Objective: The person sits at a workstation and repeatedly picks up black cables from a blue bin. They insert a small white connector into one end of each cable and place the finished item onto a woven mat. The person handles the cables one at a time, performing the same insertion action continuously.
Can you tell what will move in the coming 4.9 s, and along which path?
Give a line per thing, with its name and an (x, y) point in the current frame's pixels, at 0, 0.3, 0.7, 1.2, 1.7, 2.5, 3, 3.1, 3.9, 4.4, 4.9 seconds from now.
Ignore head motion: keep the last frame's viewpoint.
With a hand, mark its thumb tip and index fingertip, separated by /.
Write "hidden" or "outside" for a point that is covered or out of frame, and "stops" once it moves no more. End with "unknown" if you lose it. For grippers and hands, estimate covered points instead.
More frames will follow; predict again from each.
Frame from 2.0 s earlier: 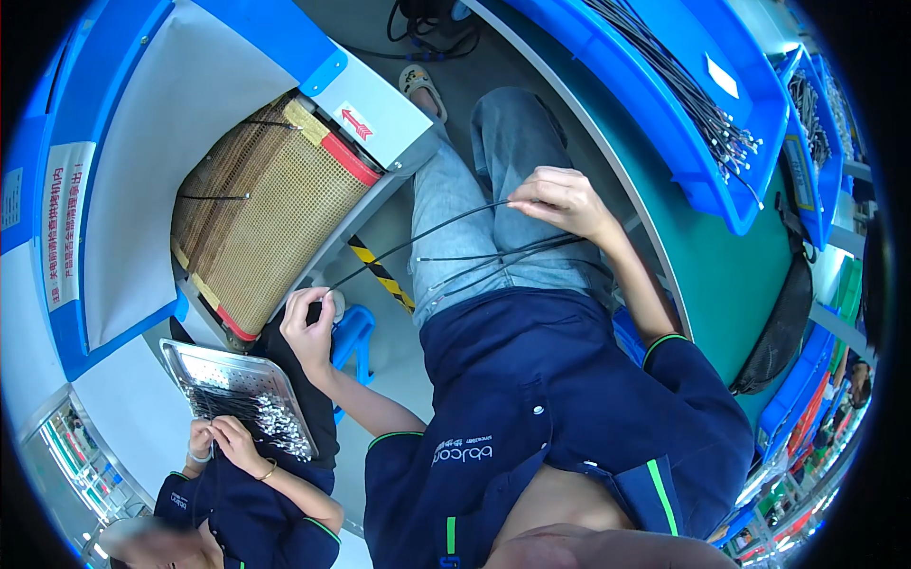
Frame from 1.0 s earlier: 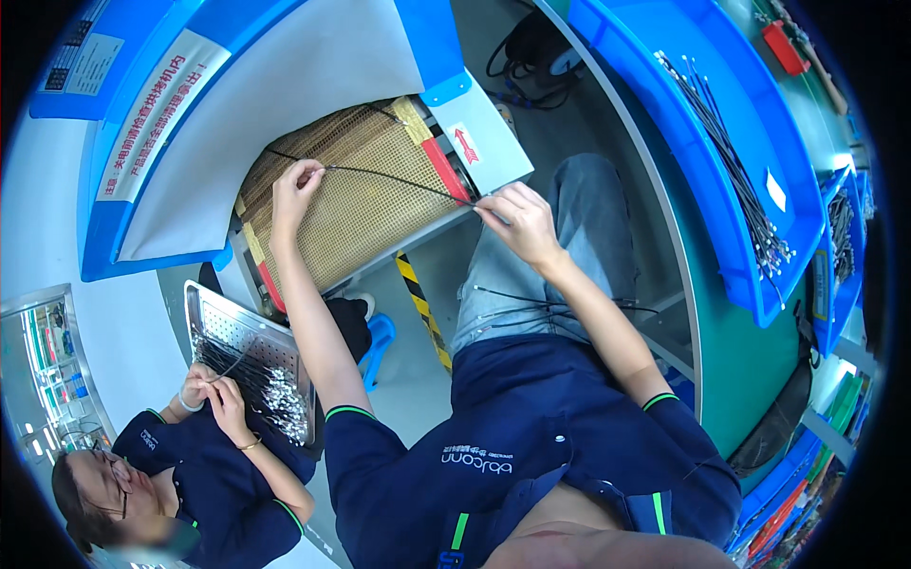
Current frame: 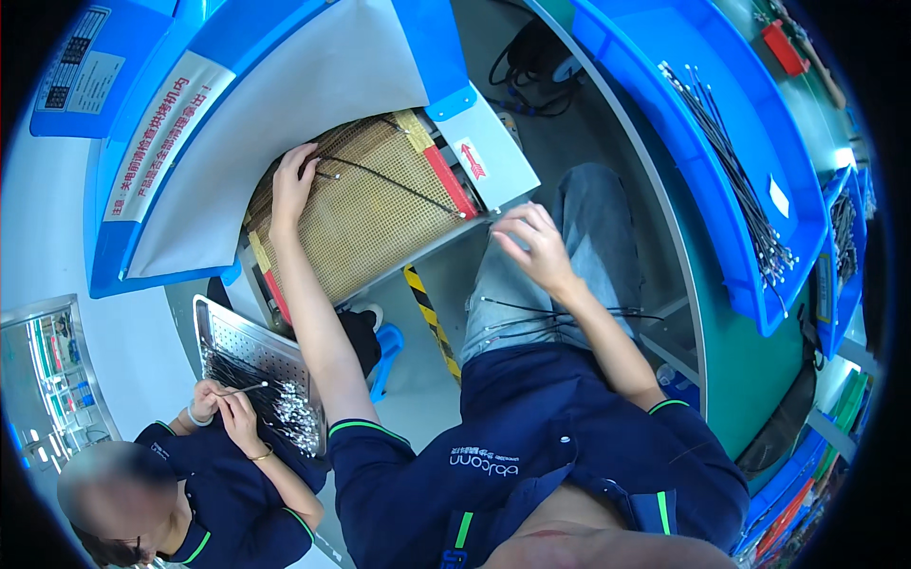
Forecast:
black cable with white connectors: (391, 181) (375, 140) stops
black cable with white connectors: (555, 313) (555, 313) (556, 311) (557, 292) (564, 273) (565, 270) (566, 272) (565, 272) (565, 273) (515, 259) (509, 258)
left hand: (313, 160)/(312, 145) (384, 214)/(384, 195) (483, 292)/(485, 276) (487, 300)/(487, 289) (501, 282)/(496, 273) (499, 285)/(496, 279) (499, 288)/(499, 277) (499, 288)/(499, 278) (495, 286)/(498, 280) (421, 289)/(418, 282) (397, 295)/(394, 289)
right hand: (498, 240)/(501, 232) (558, 306)/(560, 298) (562, 314)/(564, 310) (563, 297)/(559, 283) (548, 280)/(547, 272) (548, 278)/(548, 270) (546, 281)/(546, 274) (545, 282)/(547, 274) (546, 281)/(546, 273) (586, 257)/(587, 249) (590, 254)/(590, 245)

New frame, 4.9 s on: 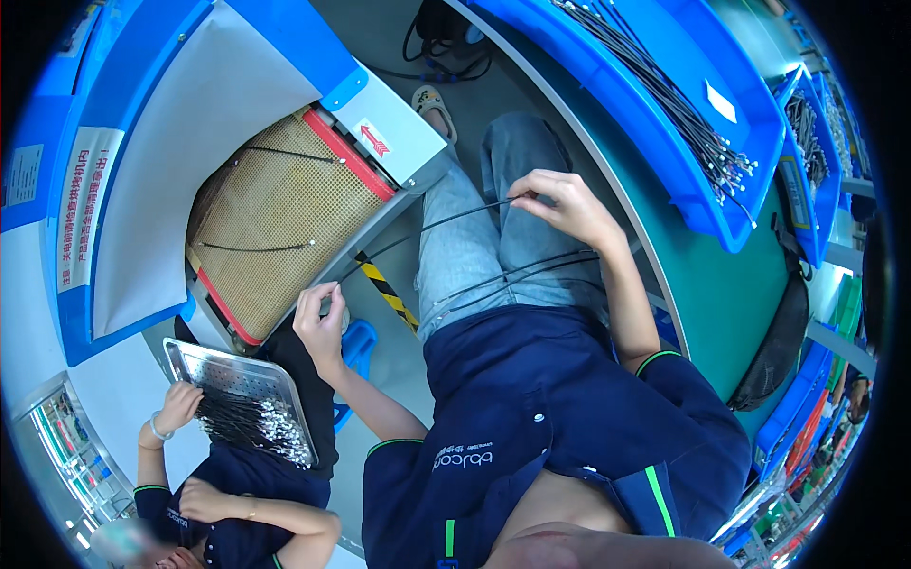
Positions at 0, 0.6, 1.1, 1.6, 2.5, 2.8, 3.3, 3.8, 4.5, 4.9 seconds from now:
black cable with white connectors: (424, 228) (418, 233) (366, 216) (288, 198) (280, 172) stops
black cable with white connectors: (515, 269) (515, 269) (515, 269) (515, 269) (515, 269) (515, 269) (504, 265) (508, 251) (500, 248) (500, 251)
left hand: (335, 291)/(330, 285) (334, 295)/(330, 291) (287, 255)/(282, 250) (242, 212)/(239, 210) (286, 224)/(282, 212) (455, 276)/(450, 262) (471, 283)/(468, 273) (469, 271)/(469, 264) (462, 270)/(458, 262) (464, 276)/(458, 270)
right hand: (516, 204)/(514, 195) (513, 210)/(515, 203) (472, 204)/(473, 198) (381, 205)/(382, 197) (483, 263)/(478, 252) (511, 285)/(507, 275) (514, 269)/(514, 263) (496, 259)/(491, 252) (484, 263)/(477, 256) (479, 269)/(476, 260)

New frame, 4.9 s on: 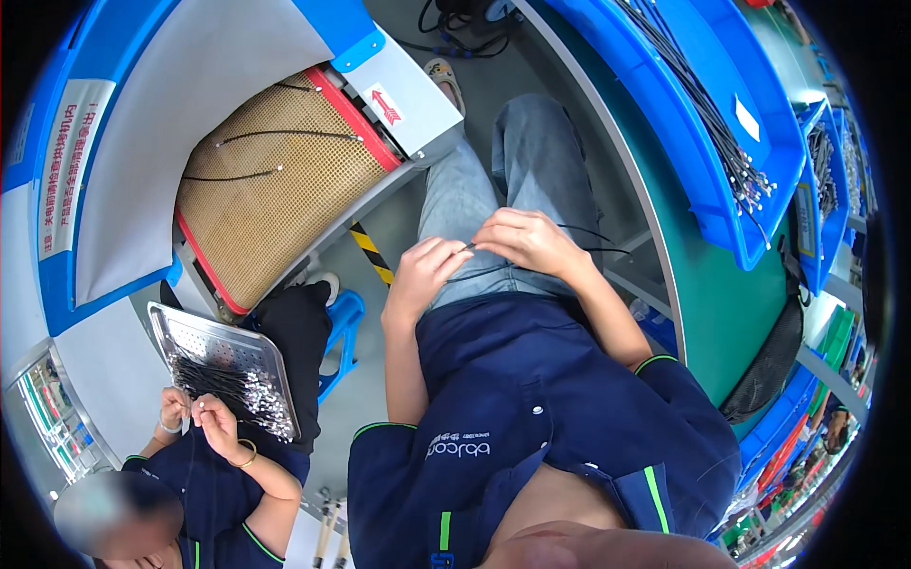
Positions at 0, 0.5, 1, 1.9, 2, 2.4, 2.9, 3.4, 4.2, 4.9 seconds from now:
black cable with white connectors: (505, 235) (505, 235) (506, 231) (448, 215) (448, 215) (449, 223) (441, 234) (436, 241) (290, 176) (273, 158)
left hand: (467, 257)/(461, 250) (462, 250)/(461, 244) (452, 249)/(453, 243) (348, 267)/(344, 263) (347, 268)/(343, 264) (343, 273)/(340, 269) (340, 276)/(335, 272) (329, 272)/(325, 266) (244, 189)/(240, 185) (229, 183)/(221, 171)
right hand: (484, 252)/(482, 242) (482, 248)/(481, 237) (489, 241)/(484, 231) (548, 200)/(547, 192) (547, 200)/(547, 193) (545, 206)/(544, 200) (537, 220)/(539, 215) (532, 232)/(532, 227) (404, 183)/(404, 173) (415, 189)/(412, 169)

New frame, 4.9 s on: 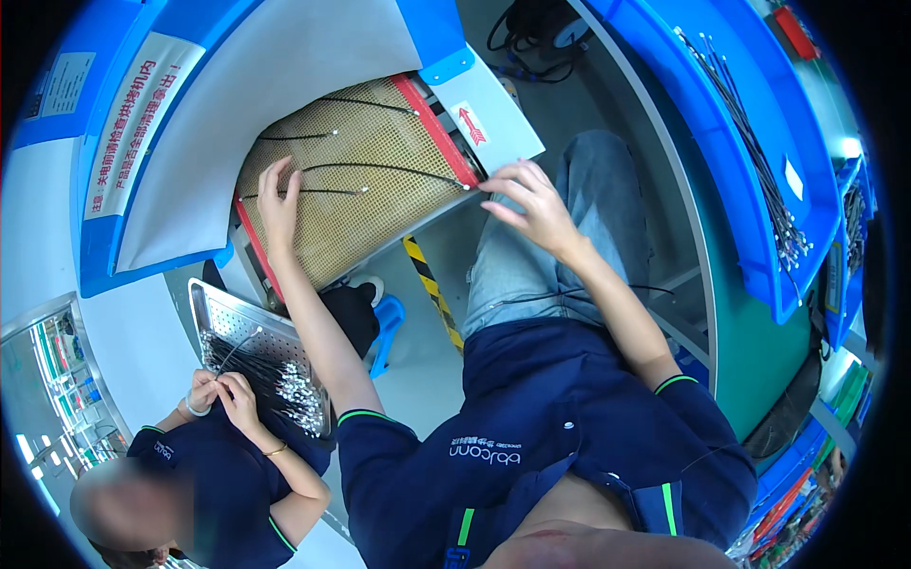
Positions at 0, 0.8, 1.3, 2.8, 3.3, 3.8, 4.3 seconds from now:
black cable with white connectors: (561, 293) (551, 266) (554, 238) (550, 239) (545, 243) (520, 246) (457, 227)
left hand: (296, 175)/(288, 162) (494, 292)/(494, 286) (511, 262)/(505, 250) (505, 265)/(502, 258) (495, 273)/(495, 267) (470, 272)/(470, 265) (372, 284)/(367, 281)
right hand: (490, 210)/(490, 190) (563, 280)/(560, 270) (533, 256)/(527, 246) (529, 260)/(528, 250) (520, 269)/(518, 258) (514, 261)/(513, 250) (566, 206)/(564, 194)

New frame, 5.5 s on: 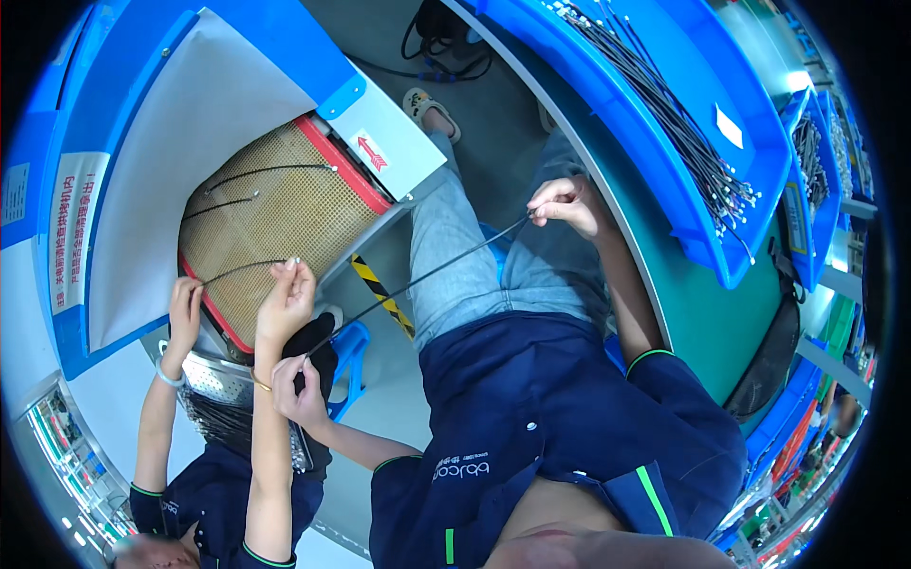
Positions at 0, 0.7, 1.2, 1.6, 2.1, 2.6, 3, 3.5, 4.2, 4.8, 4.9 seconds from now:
black cable with white connectors: (416, 282) (313, 252) (300, 269) (328, 281) (348, 284) (371, 307) (356, 275) (306, 238) (316, 262) (384, 298) (390, 294)
left hand: (292, 359)/(287, 355) (186, 300)/(177, 293) (215, 258)/(212, 222) (279, 262)/(290, 255) (302, 271)/(309, 254) (272, 296)/(274, 281) (250, 298)/(250, 284) (230, 291)/(226, 284) (233, 308)/(228, 296) (354, 282)/(370, 264) (377, 281)/(391, 266)
right hand: (532, 214)/(525, 208) (455, 276)/(439, 272) (432, 317)/(422, 332) (462, 325)/(461, 342) (441, 306)/(427, 323) (473, 313)/(479, 327) (469, 255)/(460, 262) (406, 184)/(400, 185) (436, 194)/(430, 193) (693, 160)/(692, 146) (689, 155)/(691, 143)

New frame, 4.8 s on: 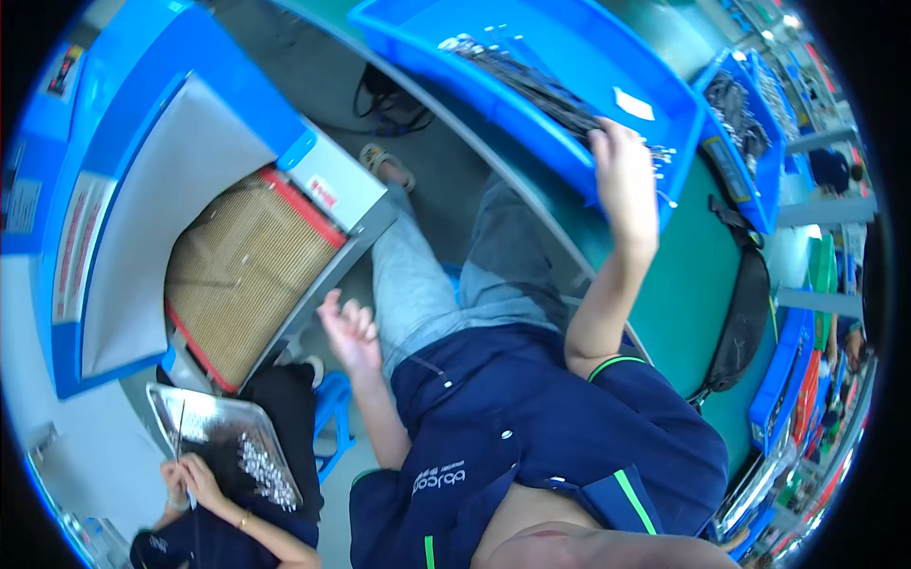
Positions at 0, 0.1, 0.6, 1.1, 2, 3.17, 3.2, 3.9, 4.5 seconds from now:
black cable with white connectors: (349, 320) (354, 315) (361, 299) (379, 284) (360, 278) (406, 225) (407, 222) (410, 230) (412, 230)
black cable with white connectors: hidden hidden (606, 104) (442, 268) (592, 111) (534, 72) stops
left hand: (321, 306)/(335, 290) (341, 304)/(353, 291) (416, 344)/(431, 326) (421, 324)/(436, 306) (434, 329)/(446, 313) (453, 286)/(459, 287) (452, 287)/(458, 288) (445, 291)/(449, 292) (445, 290)/(450, 292)
right hand: (591, 137)/(591, 127) (595, 138)/(597, 129) (632, 121)/(640, 114) (454, 337)/(457, 331) (624, 135)/(629, 116) (790, 168)/(793, 160) (788, 165)/(790, 158) (776, 229)/(777, 216) (768, 233)/(770, 222)

